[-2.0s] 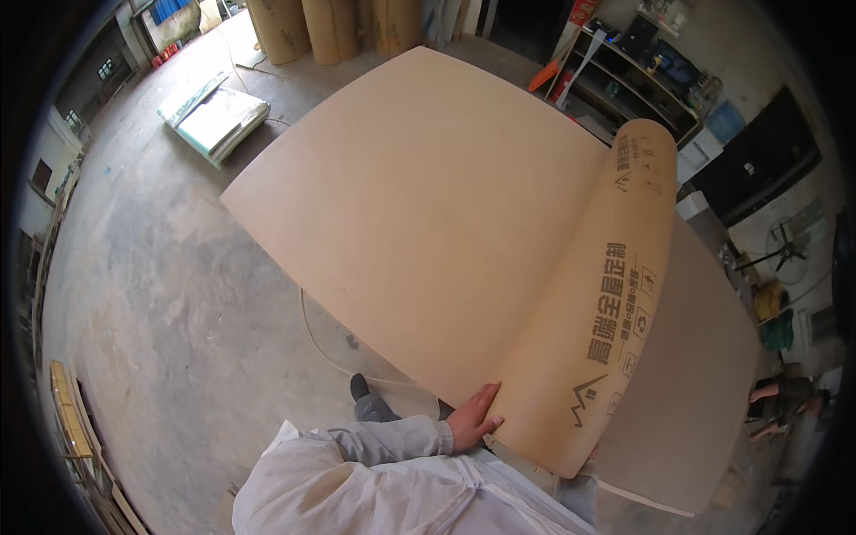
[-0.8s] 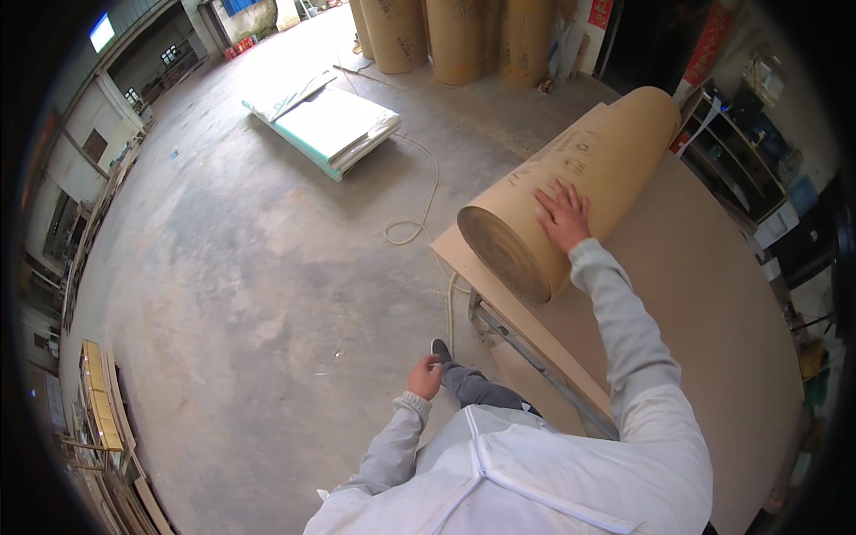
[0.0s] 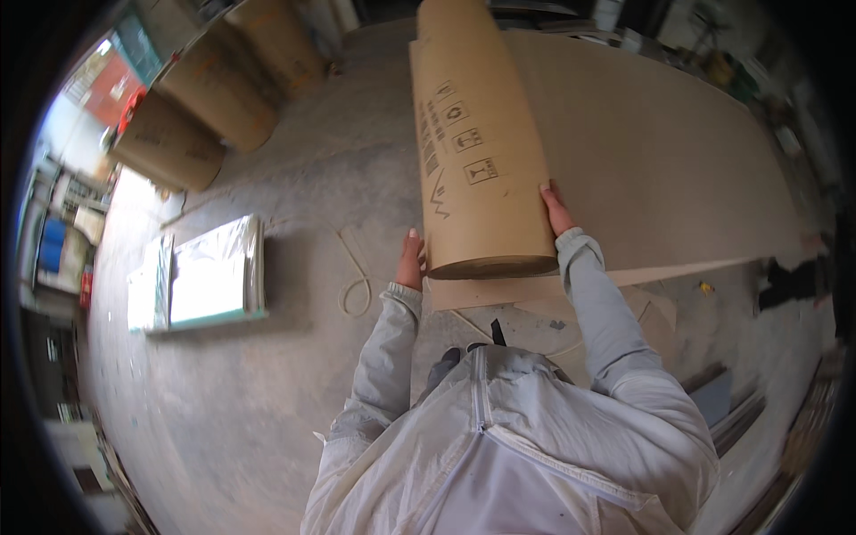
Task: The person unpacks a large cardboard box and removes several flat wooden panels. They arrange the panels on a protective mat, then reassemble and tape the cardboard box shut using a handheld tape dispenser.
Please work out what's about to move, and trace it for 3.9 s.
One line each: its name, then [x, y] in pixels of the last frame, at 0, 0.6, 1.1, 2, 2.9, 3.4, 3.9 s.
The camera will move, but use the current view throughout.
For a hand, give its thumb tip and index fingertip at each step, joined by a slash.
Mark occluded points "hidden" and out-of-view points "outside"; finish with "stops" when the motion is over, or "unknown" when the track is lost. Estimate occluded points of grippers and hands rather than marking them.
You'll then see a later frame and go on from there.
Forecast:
roll of brown corrugated cardboard: [479, 154] [465, 141] [486, 147] [505, 173] [480, 161] hidden hidden
left hand: [415, 235]/[425, 231] [417, 228]/[436, 223] [501, 260]/[518, 225] [482, 248]/[482, 208] [453, 224]/[438, 194] [620, 427]/[619, 423] [614, 445]/[610, 437]
right hand: [544, 184]/[546, 179] [566, 202]/[563, 204] [528, 263]/[547, 254] [543, 417]/[546, 412] [531, 467]/[534, 461] [543, 519]/[545, 517] [511, 500]/[509, 497]

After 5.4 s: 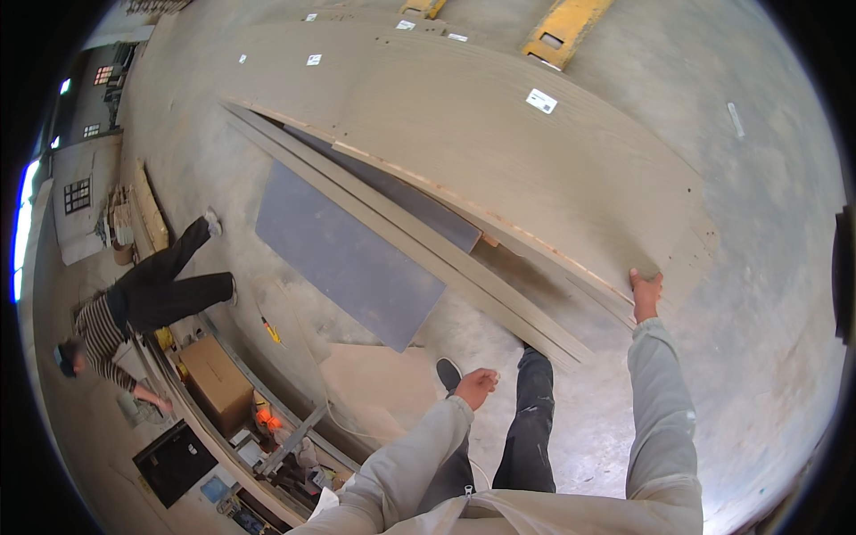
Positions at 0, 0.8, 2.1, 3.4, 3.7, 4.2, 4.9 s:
long taupe wooden panels: [515, 154] [510, 178] [536, 169] [446, 263] [412, 312] [388, 393] [317, 522]
left hand: [494, 375]/[498, 373] [494, 270]/[487, 275] [529, 241]/[534, 251] [419, 331]/[419, 336] [364, 346]/[373, 347] [327, 432]/[330, 428] outside
right hand: [631, 270]/[658, 272] [546, 326]/[562, 318] [642, 283]/[641, 282] [557, 302]/[552, 305] [519, 341]/[514, 337] [473, 297]/[460, 296] [294, 473]/[302, 474]

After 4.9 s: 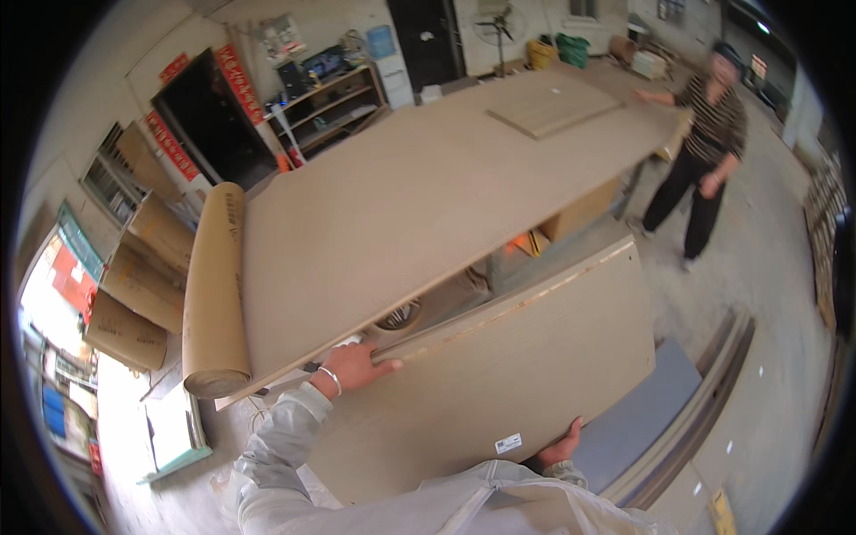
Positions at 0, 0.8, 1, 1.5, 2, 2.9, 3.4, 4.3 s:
long taupe wooden panels: [488, 388] [430, 189] [426, 178] [412, 169] [398, 173] [391, 177] [384, 179] [407, 182]
left hand: [397, 366]/[371, 352] [347, 234]/[336, 255] [351, 214]/[338, 235] [356, 182]/[343, 197] [342, 179]/[329, 193] [297, 259]/[297, 270] [299, 253]/[297, 267] [295, 252]/[289, 265]
right hand: [581, 417]/[560, 403] [495, 203]/[486, 208] [488, 193]/[480, 200] [472, 185]/[463, 196] [445, 183]/[437, 197] [508, 164]/[517, 165] [510, 163]/[514, 164] [497, 166]/[503, 160]

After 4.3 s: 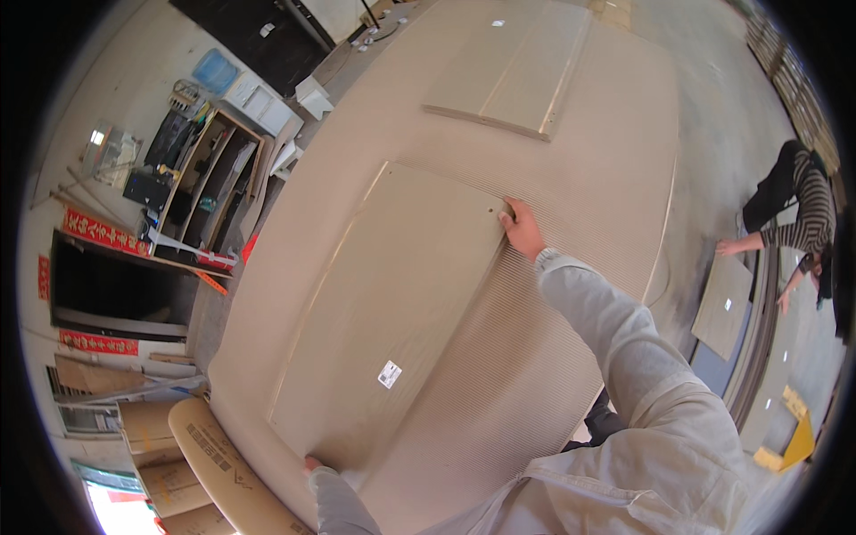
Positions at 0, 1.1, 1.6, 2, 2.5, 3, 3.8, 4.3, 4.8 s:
long taupe wooden panels: [381, 314] [391, 318] [398, 321] [393, 310] [415, 245] [457, 224] hidden hidden hidden
square taupe wooden panel with corner holes: [760, 408] [760, 408] [760, 408] [760, 408] [760, 408] [760, 408] [760, 408] [760, 408] [700, 478]
left hand: [309, 447]/[315, 458] [444, 288]/[428, 265] [502, 212]/[500, 195] [502, 209]/[500, 205] [494, 215]/[490, 205] [551, 261]/[552, 237] [667, 431]/[663, 428] [681, 510]/[678, 506] [645, 514]/[641, 514]
right hand: [503, 216]/[506, 198] [566, 363]/[560, 339] [618, 438]/[620, 419] [625, 475]/[632, 459] [628, 492]/[641, 481] [623, 485]/[631, 479] [584, 523]/[582, 520] outside [659, 521]/[660, 521]

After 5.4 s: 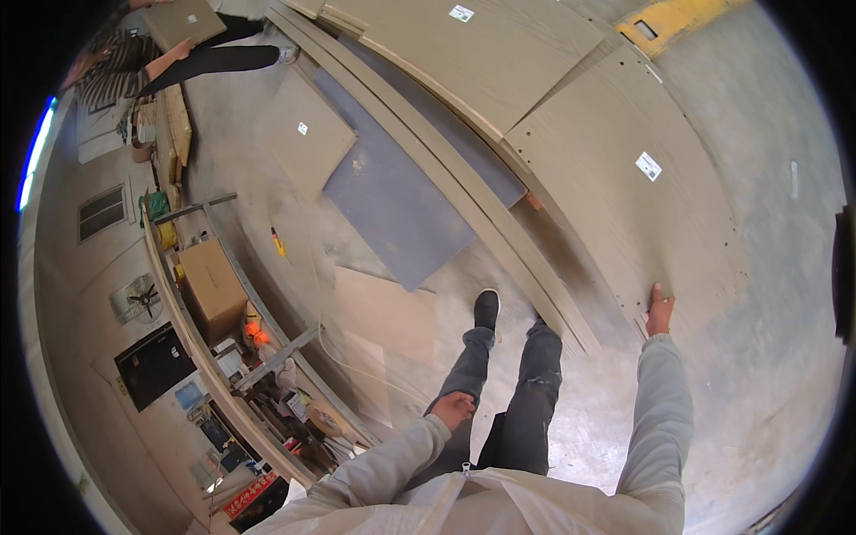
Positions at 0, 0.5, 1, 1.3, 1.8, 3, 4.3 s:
square taupe wooden panel with corner holes: [629, 194] [615, 245] [590, 268] [591, 272] [520, 161] [487, 53] [392, 275]
left hand: [470, 401]/[474, 399] [530, 351]/[524, 339] [498, 328]/[497, 330] [495, 338]/[490, 343] [470, 273]/[478, 281] [494, 123]/[489, 134] [413, 329]/[427, 338]
right hand: [656, 283]/[660, 285] [590, 355]/[590, 348] [666, 399]/[656, 384] [669, 358]/[654, 361] [666, 243]/[661, 256] [603, 47]/[627, 43] [489, 267]/[510, 265]

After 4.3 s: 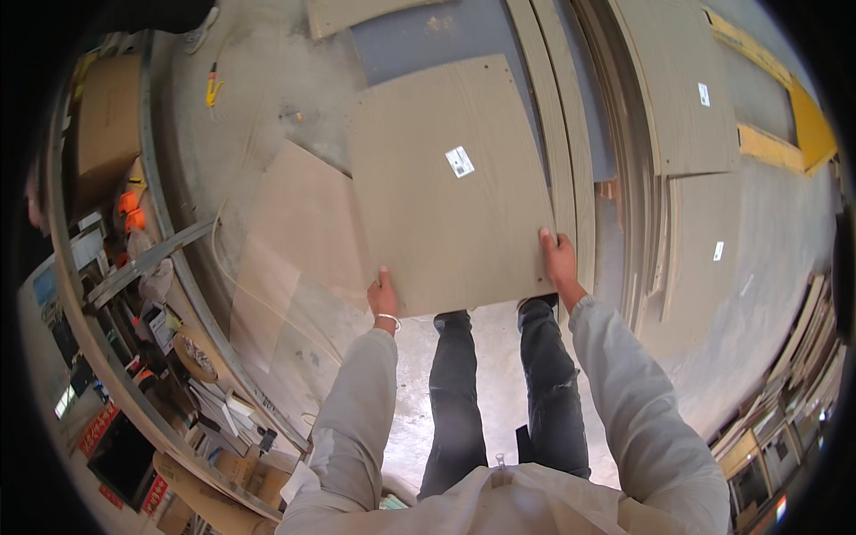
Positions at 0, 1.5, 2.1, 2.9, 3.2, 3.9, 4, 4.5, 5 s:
square taupe wooden panel with corner holes: [452, 187] [497, 135] [497, 135] hidden hidden hidden hidden hidden hidden
square taupe wooden panel with bare edge: [698, 254] [688, 239] [696, 172] [449, 179] [444, 161] [511, 205] stops
stack of small taupe wooden panels: hidden hidden hidden [698, 248] [698, 248] [701, 236] [704, 230] [699, 221] [665, 249]
left hand: [383, 266]/[389, 281] [636, 124]/[621, 130] [610, 197]/[605, 208] [357, 253]/[367, 267] [386, 278]/[375, 269] [651, 166]/[645, 133] [663, 161]/[659, 124] [656, 174]/[636, 131] [603, 184]/[580, 170]
right hand: [543, 231]/[551, 237] [651, 309]/[655, 316] [742, 276]/[731, 252] [526, 231]/[537, 234] [538, 266]/[550, 250] [668, 286]/[668, 295] [662, 281]/[665, 290] [661, 280]/[664, 286] [628, 313]/[629, 316]

